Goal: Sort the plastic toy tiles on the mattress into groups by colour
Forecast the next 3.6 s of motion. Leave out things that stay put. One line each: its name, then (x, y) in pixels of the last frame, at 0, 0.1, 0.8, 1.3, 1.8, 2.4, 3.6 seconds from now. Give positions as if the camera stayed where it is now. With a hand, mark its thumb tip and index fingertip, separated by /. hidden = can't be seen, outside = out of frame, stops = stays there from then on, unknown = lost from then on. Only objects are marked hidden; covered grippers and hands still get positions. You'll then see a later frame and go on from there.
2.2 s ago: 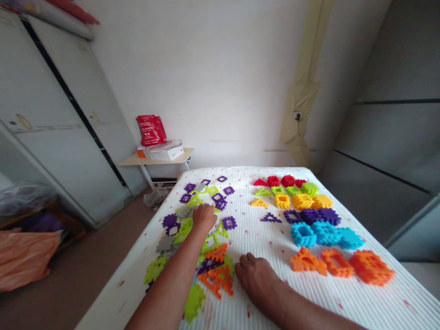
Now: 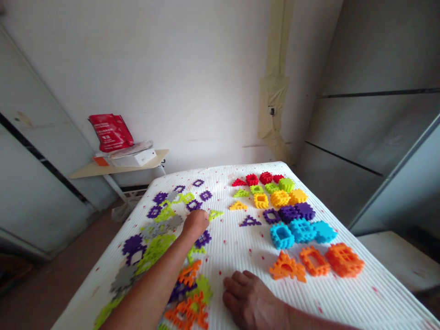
lime green triangle tile: (214, 214) (215, 212) (238, 192) (240, 193) stops
left hand: (205, 221)/(208, 223) (206, 217)/(209, 220) (231, 194)/(233, 197) (232, 197)/(233, 198) (186, 214)/(190, 216) (96, 264)/(103, 258) (99, 260)/(104, 262)
right hand: (225, 308)/(230, 308) (224, 308)/(230, 307) (221, 306)/(231, 301) (222, 306)/(230, 304) (229, 299)/(229, 309) (219, 281)/(222, 292) unknown

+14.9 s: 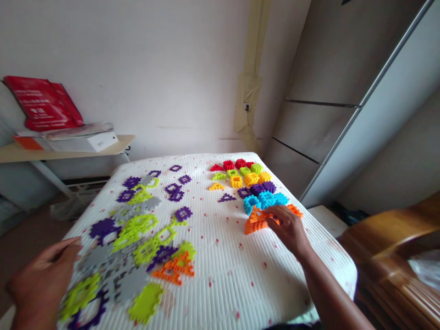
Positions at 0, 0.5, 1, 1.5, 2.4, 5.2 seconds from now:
orange triangle tile: (181, 265) (181, 265) (181, 265) (181, 265) (197, 247) (262, 218)
right hand: (268, 217)/(263, 214) (266, 219)/(262, 218) (266, 220)/(262, 218) (249, 240)/(245, 239) (207, 255)/(198, 243) (267, 217)/(265, 214)

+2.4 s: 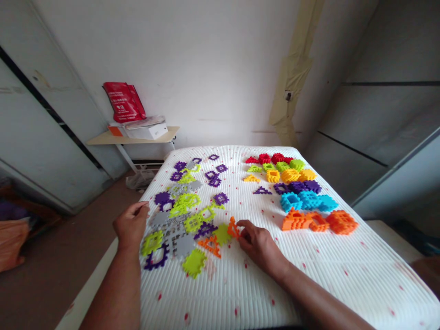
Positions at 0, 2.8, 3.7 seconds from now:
orange triangle tile: (234, 229) (305, 217) (302, 219)
right hand: (244, 238)/(235, 226) (313, 217)/(309, 214) (221, 250)/(219, 252)

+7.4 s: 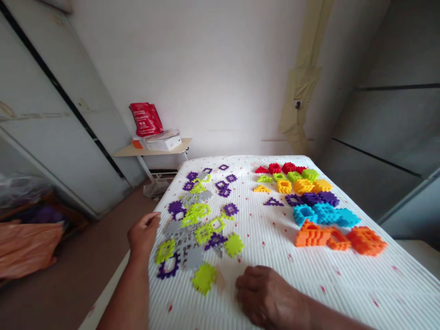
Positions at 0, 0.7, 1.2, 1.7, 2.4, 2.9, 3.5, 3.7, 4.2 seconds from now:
pile of green, grey and purple tiles: (195, 224) (196, 223) (207, 216) (204, 218) (206, 216) (207, 217) (207, 214) (207, 213) (217, 211)
left hand: (158, 216)/(159, 215) (190, 286)/(183, 245) (206, 241)/(205, 221) (175, 225)/(170, 215) (185, 196)/(184, 190) (180, 189)/(179, 184) (207, 182)/(207, 178) (206, 182)/(209, 183) (227, 168)/(221, 164)
right hand: (243, 301)/(249, 309) (228, 263)/(228, 261) (241, 271)/(241, 271) (243, 270)/(238, 263) (225, 225)/(227, 209) (228, 223)/(224, 212) (226, 225)/(223, 214) stops

